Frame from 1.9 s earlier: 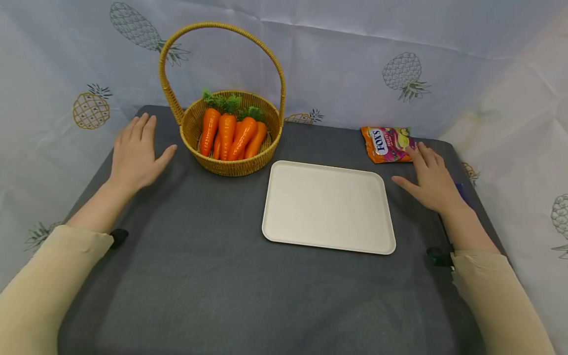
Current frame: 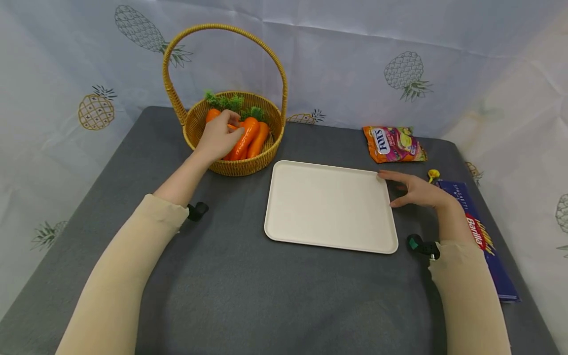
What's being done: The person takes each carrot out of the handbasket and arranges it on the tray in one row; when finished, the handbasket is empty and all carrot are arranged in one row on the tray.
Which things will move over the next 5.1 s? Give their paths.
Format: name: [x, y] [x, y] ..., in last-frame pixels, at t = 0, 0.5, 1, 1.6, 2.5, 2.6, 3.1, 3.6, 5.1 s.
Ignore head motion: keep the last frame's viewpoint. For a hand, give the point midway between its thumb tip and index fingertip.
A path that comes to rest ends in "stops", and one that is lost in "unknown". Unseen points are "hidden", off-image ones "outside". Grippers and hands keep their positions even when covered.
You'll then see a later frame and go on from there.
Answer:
orange carrot with green top: [246, 137] [246, 137] [246, 137] [246, 137] [248, 134] [247, 132] [243, 120] [245, 111] [320, 153]
left hand: [239, 121] [241, 125] [243, 125] [243, 130] [243, 129] [242, 127] [238, 115] [242, 106] [320, 146]

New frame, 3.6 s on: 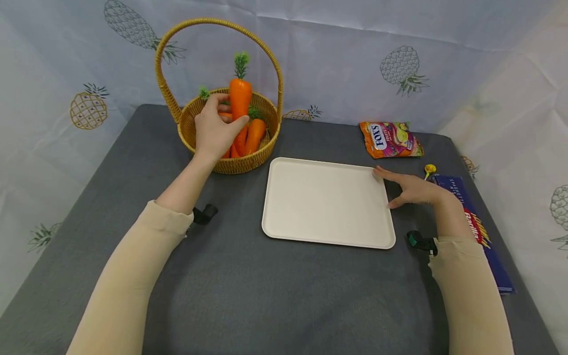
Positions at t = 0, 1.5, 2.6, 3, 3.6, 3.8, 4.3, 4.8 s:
orange carrot with green top: [240, 108] [317, 150] [361, 186] [368, 195] [372, 199] stops
left hand: [237, 103] [317, 143] [363, 184] [371, 192] stops

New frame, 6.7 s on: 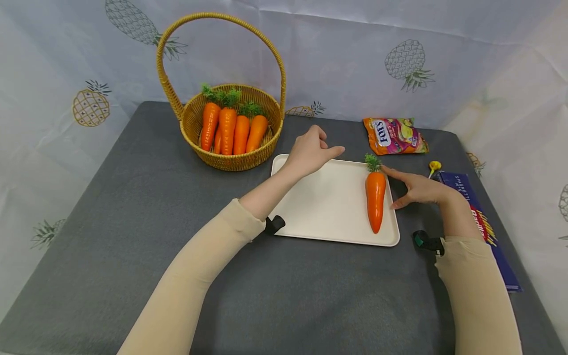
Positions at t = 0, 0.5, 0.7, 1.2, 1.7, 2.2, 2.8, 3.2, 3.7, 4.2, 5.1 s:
left hand: [336, 143] [317, 124] [307, 118] [267, 102] [235, 98] [223, 97] [219, 101] [219, 104] [220, 109] [221, 113] [222, 120]

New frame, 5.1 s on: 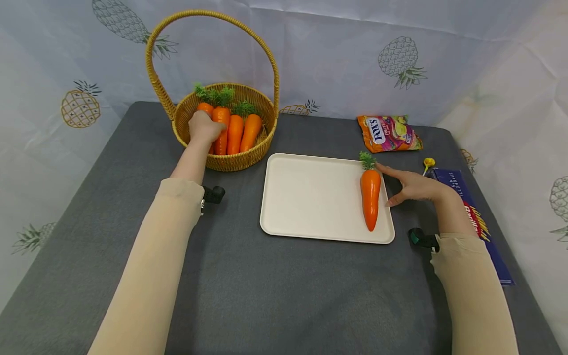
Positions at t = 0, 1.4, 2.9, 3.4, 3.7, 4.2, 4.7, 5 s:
orange carrot with green top: [221, 129] [238, 108] [287, 140] [300, 158] [307, 166] [316, 178] [322, 185] [325, 187]
left hand: [215, 120] [233, 93] [284, 125] [298, 144] [306, 152] [316, 165] [323, 173] [326, 175]

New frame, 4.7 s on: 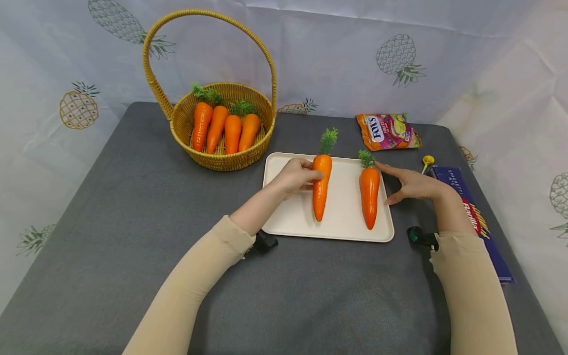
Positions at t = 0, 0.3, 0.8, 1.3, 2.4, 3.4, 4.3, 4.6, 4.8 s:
orange carrot with green top: [320, 184] [323, 186] [326, 190] [333, 192] [336, 195] [355, 198] stops
left hand: [322, 172] [324, 174] [327, 176] [334, 179] [339, 182] [356, 188] stops

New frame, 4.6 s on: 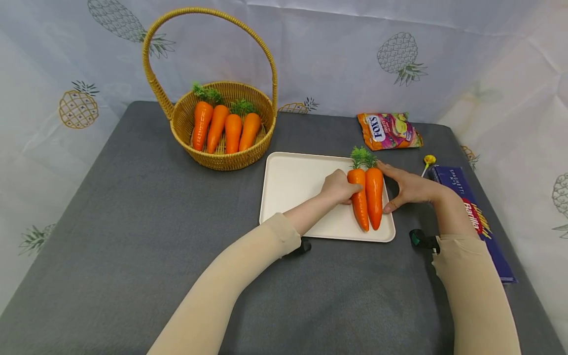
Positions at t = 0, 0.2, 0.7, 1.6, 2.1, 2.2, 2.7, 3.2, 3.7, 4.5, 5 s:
left hand: [356, 187] [356, 187] [354, 186] [343, 153] [333, 131] [331, 129] [302, 106] [265, 95] [245, 103] [245, 119] [243, 123]

